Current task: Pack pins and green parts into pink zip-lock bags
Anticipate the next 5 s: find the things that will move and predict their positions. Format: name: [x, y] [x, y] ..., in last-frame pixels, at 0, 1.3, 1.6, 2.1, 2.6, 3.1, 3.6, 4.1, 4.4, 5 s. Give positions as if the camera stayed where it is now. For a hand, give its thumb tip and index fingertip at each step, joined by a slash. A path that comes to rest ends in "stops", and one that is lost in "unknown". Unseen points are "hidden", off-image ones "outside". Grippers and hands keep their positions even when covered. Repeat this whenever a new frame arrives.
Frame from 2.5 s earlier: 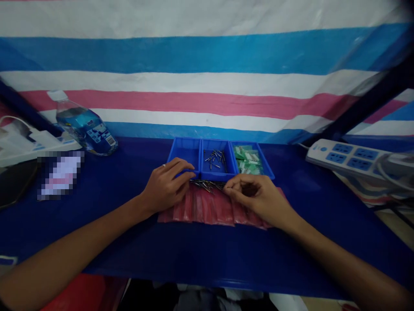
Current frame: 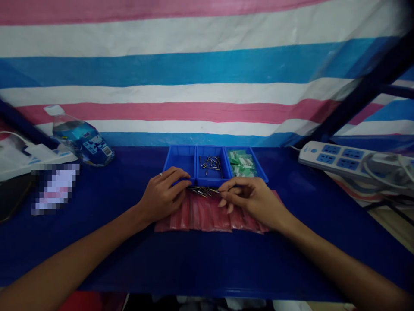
right hand: [221, 192]/[220, 192] [224, 191]/[222, 193] [220, 192]/[223, 197] [226, 195]/[218, 191] [220, 203]/[211, 200] [221, 192]/[215, 179] [211, 215]/[200, 207] [218, 197]/[219, 199] [232, 179]/[223, 170] [214, 207]/[204, 206]

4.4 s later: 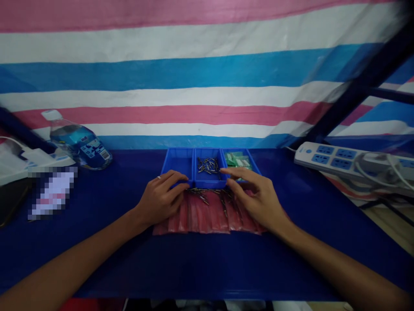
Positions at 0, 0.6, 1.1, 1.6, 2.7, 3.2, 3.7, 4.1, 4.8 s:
small metal pin: hidden [203, 202] [213, 179] hidden hidden hidden hidden hidden hidden
right hand: [229, 181]/[220, 172] [212, 209]/[203, 208] [231, 181]/[223, 177] [213, 212]/[203, 208] [211, 212]/[206, 208] [225, 182]/[217, 174] [222, 213]/[216, 209] [218, 200]/[216, 200] [213, 211]/[205, 206]

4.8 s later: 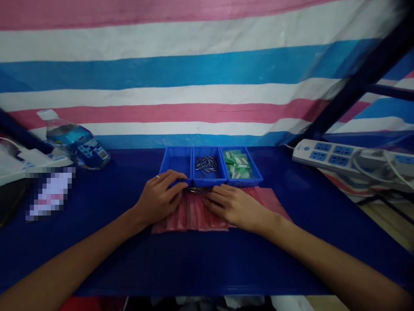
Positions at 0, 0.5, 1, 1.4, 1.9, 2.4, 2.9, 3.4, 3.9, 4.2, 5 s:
right hand: [211, 209]/[204, 204] [210, 206]/[201, 200] [205, 208]/[198, 207] [206, 206]/[201, 209] [233, 180]/[223, 176] [224, 201]/[216, 201] [230, 182]/[221, 174] [218, 203]/[212, 205] [229, 181]/[222, 165] [235, 198]/[227, 197] [228, 194]/[215, 193]

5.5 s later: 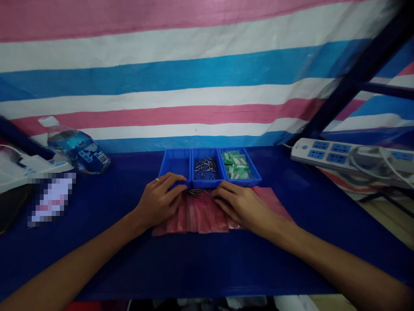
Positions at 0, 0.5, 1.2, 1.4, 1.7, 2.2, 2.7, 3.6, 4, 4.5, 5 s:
right hand: [219, 199]/[213, 201] [219, 203]/[210, 198] [222, 196]/[211, 195] [219, 204]/[211, 202] [217, 207]/[216, 208] [229, 184]/[218, 182] [223, 200]/[214, 197] [225, 191]/[214, 189] [219, 199]/[219, 202] [221, 196]/[208, 195] [206, 197]/[201, 196]

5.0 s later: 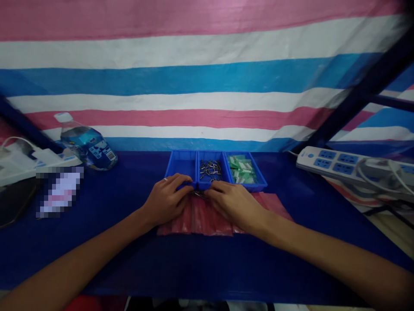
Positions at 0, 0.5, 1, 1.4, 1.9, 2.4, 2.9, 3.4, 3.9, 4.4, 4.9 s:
small metal pin: hidden hidden hidden hidden hidden hidden [197, 194] [213, 172] hidden hidden hidden
right hand: [210, 199]/[205, 198] [212, 203]/[206, 203] [217, 184]/[207, 180] [204, 204]/[199, 202] [215, 190]/[207, 191] [202, 208]/[191, 202] [206, 206]/[202, 204] [221, 174]/[213, 172] [206, 199]/[198, 197] [217, 188]/[212, 191] [208, 200]/[199, 197]

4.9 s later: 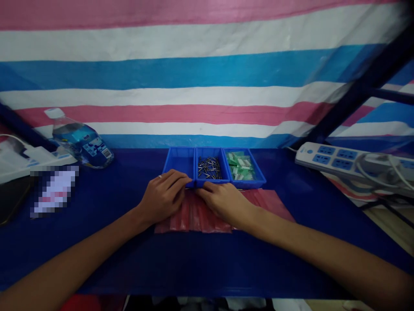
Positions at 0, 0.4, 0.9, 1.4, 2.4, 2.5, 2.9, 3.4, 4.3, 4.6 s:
small metal pin: hidden hidden hidden hidden hidden hidden hidden hidden [212, 192] [216, 174]
right hand: [207, 197]/[198, 194] [219, 194]/[212, 196] [225, 161]/[221, 160] [223, 192]/[217, 193] [213, 193]/[207, 194] [210, 195]/[206, 196] [213, 186]/[206, 185] [228, 163]/[220, 155] [216, 191]/[217, 195] [220, 174]/[217, 177]

